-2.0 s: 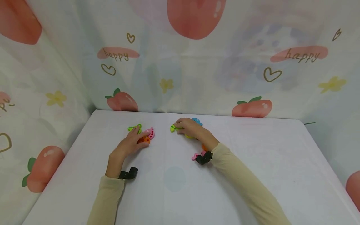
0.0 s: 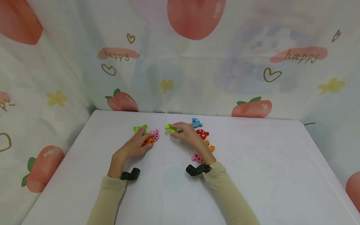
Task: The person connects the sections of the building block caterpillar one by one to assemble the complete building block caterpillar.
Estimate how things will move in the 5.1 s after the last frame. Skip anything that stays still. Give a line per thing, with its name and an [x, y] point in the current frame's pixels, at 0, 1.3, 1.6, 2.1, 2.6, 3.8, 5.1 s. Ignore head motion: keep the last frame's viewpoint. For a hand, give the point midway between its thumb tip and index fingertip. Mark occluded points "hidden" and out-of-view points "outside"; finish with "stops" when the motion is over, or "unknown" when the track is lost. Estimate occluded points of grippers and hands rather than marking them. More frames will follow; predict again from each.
caterpillar front section with green head: [146, 135] hidden [159, 140] stops
right hand: [177, 130] [177, 137] [178, 137] [190, 124] [204, 119] [202, 123] [203, 122]

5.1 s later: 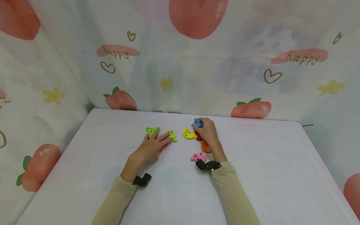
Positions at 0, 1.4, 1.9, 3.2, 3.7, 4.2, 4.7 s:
blue caterpillar segment: [197, 124] [178, 141] stops
right hand: [202, 123] [182, 141] [182, 141] [213, 127] [212, 129] [208, 131] [205, 131]

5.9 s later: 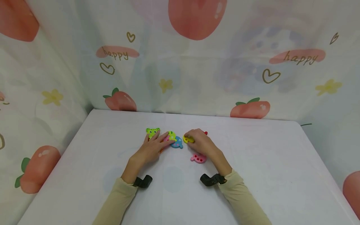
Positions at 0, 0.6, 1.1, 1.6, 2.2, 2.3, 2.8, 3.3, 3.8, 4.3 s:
caterpillar front section with green head: [157, 140] [157, 140] [157, 140] [157, 140] [159, 135] [161, 133] stops
green caterpillar segment: [171, 136] [171, 136] [171, 136] [171, 136] [173, 132] [175, 129] stops
blue caterpillar segment: [177, 142] [177, 142] [177, 142] [177, 142] [178, 137] [180, 135] stops
left hand: [176, 144] [175, 145] [176, 144] [176, 144] [179, 139] [180, 137] stops

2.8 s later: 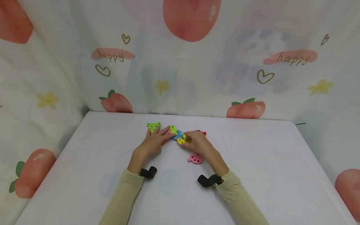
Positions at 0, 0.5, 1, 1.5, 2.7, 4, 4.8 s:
left hand: [178, 137] [178, 137] [178, 137] [178, 137] [187, 137] [188, 137] [193, 135]
right hand: [188, 142] [188, 143] [188, 141] [188, 141] [212, 127] [207, 133] [207, 134]

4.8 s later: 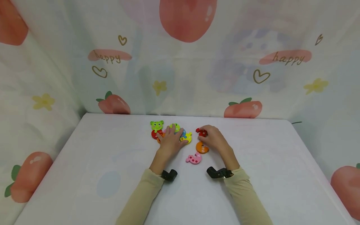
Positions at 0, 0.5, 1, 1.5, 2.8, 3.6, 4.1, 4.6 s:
red caterpillar segment: [201, 133] [200, 131] [194, 132] stops
right hand: [205, 134] [204, 132] [198, 134] [197, 134] [197, 160] [194, 167] [195, 165] [198, 166]

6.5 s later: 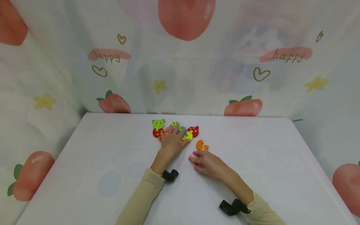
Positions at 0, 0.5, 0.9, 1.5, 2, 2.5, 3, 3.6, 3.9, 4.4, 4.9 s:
pink spotted caterpillar segment: [195, 159] [195, 159] [195, 159] [195, 159] [196, 154] [202, 129] [199, 128] stops
right hand: [199, 164] [198, 163] [198, 163] [198, 163] [200, 157] [203, 129] [203, 127] [204, 125] [205, 140] [206, 144] [204, 144]

